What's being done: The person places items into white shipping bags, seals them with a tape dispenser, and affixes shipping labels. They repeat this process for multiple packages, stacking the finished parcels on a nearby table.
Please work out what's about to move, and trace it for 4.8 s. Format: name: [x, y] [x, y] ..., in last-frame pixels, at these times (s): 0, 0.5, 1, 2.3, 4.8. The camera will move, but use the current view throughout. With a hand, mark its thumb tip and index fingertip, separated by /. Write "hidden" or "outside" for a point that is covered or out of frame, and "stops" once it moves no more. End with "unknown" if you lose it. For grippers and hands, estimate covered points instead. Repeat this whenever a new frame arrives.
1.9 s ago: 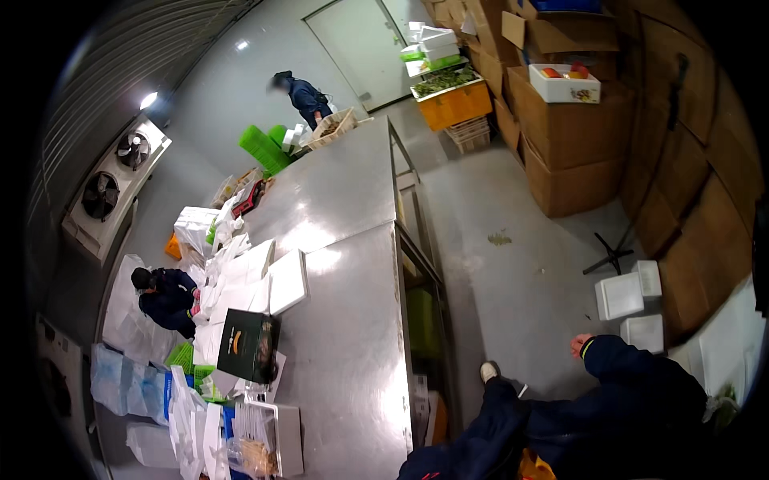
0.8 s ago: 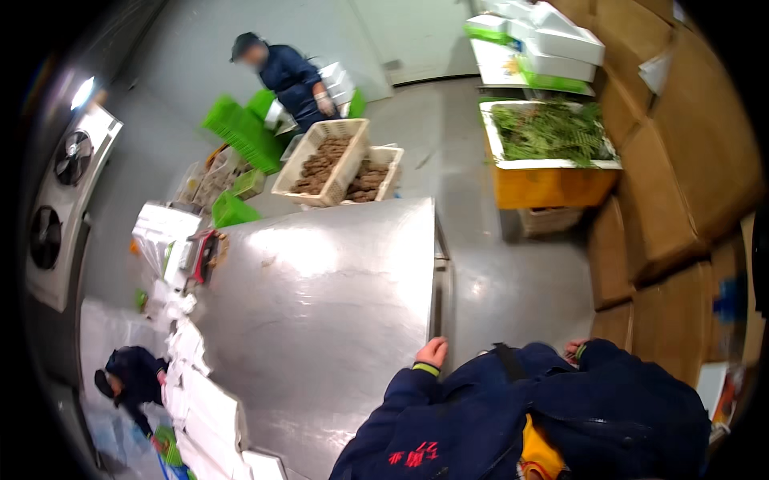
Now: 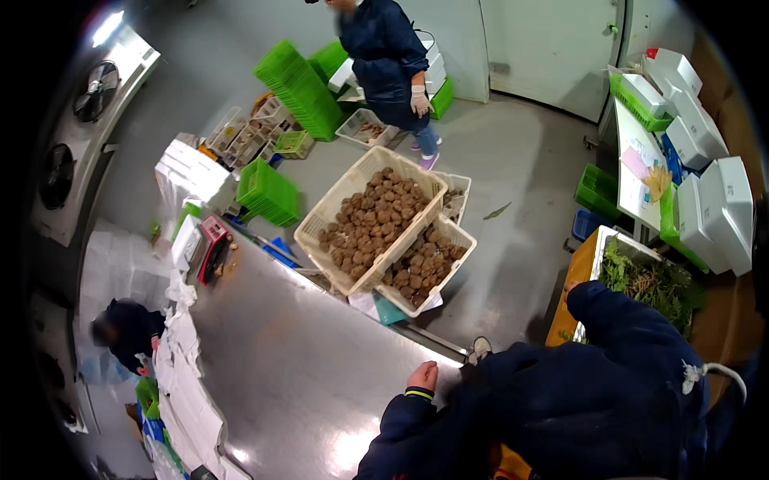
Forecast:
left hand: [437, 364]/[435, 360] [436, 323]/[434, 321] [477, 213]/[476, 214] [369, 123]/[369, 126] [250, 156]/[251, 160]
right hand: [570, 299]/[571, 295] [559, 248]/[558, 252] [530, 161]/[532, 162] [432, 105]/[434, 106] [297, 115]/[304, 118]

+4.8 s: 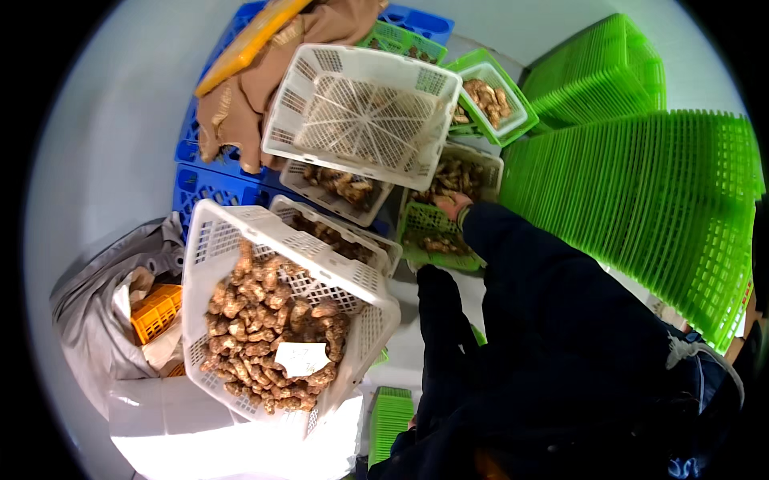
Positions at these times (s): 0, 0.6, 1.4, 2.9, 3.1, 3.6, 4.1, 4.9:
empty white plastic basket: [363, 115] [382, 67] [371, 109] hidden hidden hidden hidden hidden
white foam cover sheet: [240, 446] [240, 446] [240, 446] [240, 446] [240, 446] [281, 437] [292, 454] [318, 448]
left hand: [424, 399]/[421, 397] [450, 395]/[448, 393] [492, 392]/[489, 390] [555, 340]/[557, 334] [544, 334]/[546, 328] [534, 324]/[537, 318] [525, 318]/[526, 312] [526, 321]/[528, 316]
right hand: [446, 197]/[458, 196] [463, 108]/[467, 112] [445, 217]/[450, 212] [430, 360]/[423, 345] [364, 373]/[362, 367] [321, 442]/[320, 432] outside/[314, 473] [328, 473]/[330, 466]

